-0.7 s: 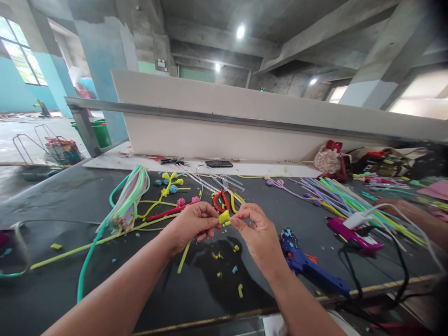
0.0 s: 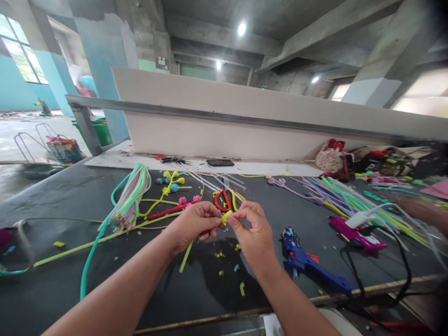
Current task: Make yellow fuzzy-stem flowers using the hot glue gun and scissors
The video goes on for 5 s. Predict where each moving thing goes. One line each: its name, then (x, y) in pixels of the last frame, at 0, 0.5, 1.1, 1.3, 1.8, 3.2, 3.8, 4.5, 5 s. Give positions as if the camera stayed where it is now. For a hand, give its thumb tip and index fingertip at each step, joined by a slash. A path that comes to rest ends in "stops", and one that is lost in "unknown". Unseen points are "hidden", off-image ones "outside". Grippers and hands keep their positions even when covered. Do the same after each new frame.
yellow fuzzy-stem flower: (225, 217) (225, 215) (225, 217) (225, 218) (226, 219) (235, 221) (230, 221) (196, 186) (209, 201)
left hand: (227, 220)/(220, 220) (226, 219)/(217, 217) (226, 218)/(216, 217) (226, 219)/(217, 218) (227, 220)/(217, 219) (233, 227)/(229, 224) (229, 225)/(226, 225) (194, 184)/(191, 194) (208, 200)/(203, 207)
right hand: (230, 215)/(231, 221) (229, 216)/(229, 221) (229, 218)/(234, 206) (229, 218)/(235, 207) (232, 219)/(237, 205) (235, 224)/(234, 217) (230, 227)/(229, 219) (196, 239)/(190, 241) (221, 231)/(215, 230)

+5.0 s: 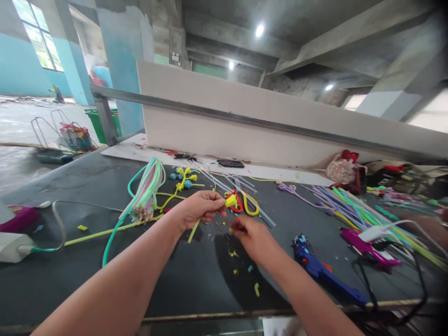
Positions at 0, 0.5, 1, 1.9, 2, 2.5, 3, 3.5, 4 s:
yellow fuzzy-stem flower: (230, 202) (237, 216) (239, 226) (240, 229) stops
left hand: (229, 201)/(222, 207) (238, 220)/(229, 219) (237, 229)/(232, 226) (237, 232)/(235, 232) (237, 233)/(235, 232) (238, 232)/(235, 233) (237, 226)/(232, 228) (240, 227)/(234, 230) (243, 229)/(234, 233)
right hand: (235, 232)/(230, 231) (250, 234)/(245, 233) (256, 225)/(249, 224) (243, 235)/(248, 239) (243, 234)/(247, 240) (243, 233)/(247, 241) (251, 229)/(252, 225) (243, 232)/(240, 224) (245, 229)/(240, 227)

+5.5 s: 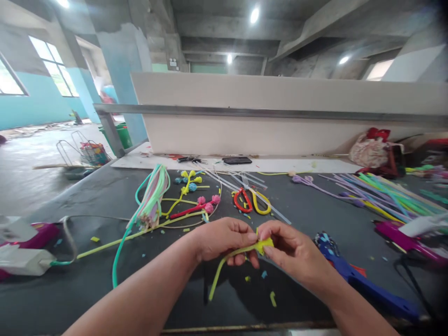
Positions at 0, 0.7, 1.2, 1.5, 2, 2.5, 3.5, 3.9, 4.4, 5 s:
yellow fuzzy-stem flower: (260, 246) (264, 247) (262, 246) (263, 249) (265, 252) (263, 253) (235, 203) (248, 216) (256, 227) (254, 227)
small yellow fuzzy-stem snippet: hidden hidden hidden hidden hidden hidden (259, 194) (267, 223) (260, 231) hidden
left hand: (265, 235)/(257, 249) (267, 254)/(259, 256) (261, 247)/(258, 254) (260, 249)/(258, 257) (262, 245)/(257, 256) (262, 256)/(256, 266) (237, 207)/(234, 215) (249, 223)/(243, 231) (252, 232)/(250, 238) (252, 232)/(249, 238)
right hand: (264, 246)/(264, 242) (266, 258)/(261, 241) (266, 256)/(262, 237) (266, 261)/(262, 243) (268, 257)/(267, 255) (273, 265)/(260, 239) (256, 192)/(255, 191) (268, 218)/(272, 224) (260, 223)/(264, 227) (256, 224)/(260, 228)

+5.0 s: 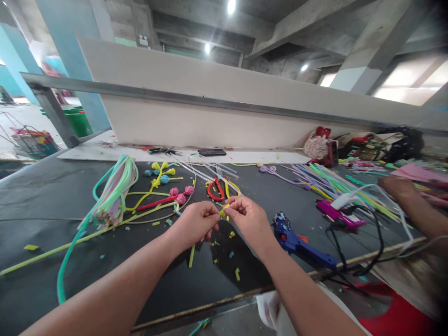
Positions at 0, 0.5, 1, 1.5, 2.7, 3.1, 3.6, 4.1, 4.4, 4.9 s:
yellow fuzzy-stem flower: (223, 212) (224, 213) (224, 211) (224, 212) (241, 201) (238, 204) (238, 207) (241, 208) (233, 199) (228, 194)
left hand: (221, 216)/(219, 222) (225, 213)/(220, 212) (225, 210)/(220, 213) (227, 213)/(221, 214) (242, 206)/(233, 214) (234, 209)/(231, 219) (234, 212)/(236, 218) (234, 210)/(235, 218) (228, 200)/(230, 214) (223, 196)/(229, 208)
right hand: (225, 208)/(229, 211) (224, 211)/(227, 214) (231, 204)/(230, 202) (224, 213)/(227, 209) (251, 206)/(245, 192) (242, 210)/(241, 201) (238, 214)/(244, 217) (248, 215)/(246, 215) (239, 223)/(241, 226) (276, 220)/(264, 206)

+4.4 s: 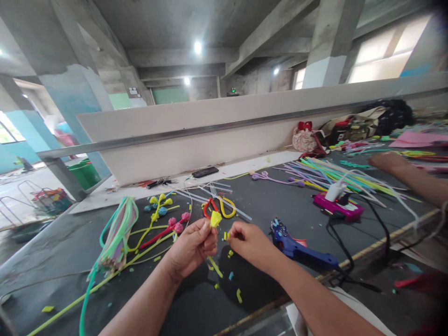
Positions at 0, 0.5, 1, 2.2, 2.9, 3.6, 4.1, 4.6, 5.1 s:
yellow fuzzy-stem flower: (215, 220) (210, 216) (207, 210) (221, 219) (223, 220) (223, 221) (224, 222) (221, 220) (209, 213)
blue hot glue gun: (296, 247) (296, 247) (290, 239) (258, 259) (247, 260) (243, 257) (233, 262) (234, 259) (269, 236)
left hand: (210, 222)/(214, 235) (206, 219)/(213, 230) (206, 219)/(206, 225) (219, 226)/(217, 235) (219, 229)/(218, 237) (215, 232)/(221, 236) (216, 232)/(222, 238) (217, 229)/(217, 239) (207, 219)/(206, 227)
right hand: (231, 240)/(233, 244) (264, 229)/(251, 218) (307, 250)/(291, 229) (257, 265)/(259, 264) (256, 266)/(260, 266) (257, 260)/(257, 257) (258, 267)/(258, 260) (255, 258)/(262, 258) (283, 244)/(287, 232)

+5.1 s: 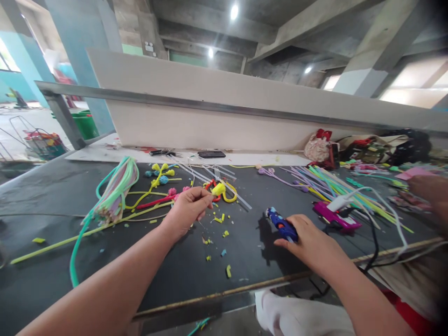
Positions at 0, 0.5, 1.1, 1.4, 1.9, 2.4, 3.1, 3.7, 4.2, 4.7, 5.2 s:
yellow fuzzy-stem flower: (218, 190) (211, 185) (218, 193) (223, 199) (226, 207) (226, 210) (227, 213) (227, 214) (227, 213) (227, 211) (223, 199)
blue hot glue gun: (282, 226) (296, 243) stops
small yellow fuzzy-stem snippet: (223, 218) (223, 218) (225, 212) (236, 207) (231, 213) hidden hidden hidden hidden hidden hidden
left hand: (214, 196)/(211, 204) (210, 189)/(206, 198) (217, 198)/(211, 205) (220, 203)/(214, 211) (219, 213)/(219, 220) (219, 215)/(219, 223) (220, 218)/(220, 225) (219, 220)/(218, 227) (221, 216)/(217, 224) (225, 215)/(219, 221) (219, 204)/(214, 212)
right hand: (278, 237)/(285, 228) (290, 237)/(282, 217) (234, 211)/(231, 215) (246, 206)/(244, 211) (240, 212)/(236, 218) (242, 214)/(237, 221) (244, 215)/(238, 222) (243, 215)/(238, 222) (244, 212)/(241, 218) (232, 214)/(231, 204) (242, 208)/(239, 199)

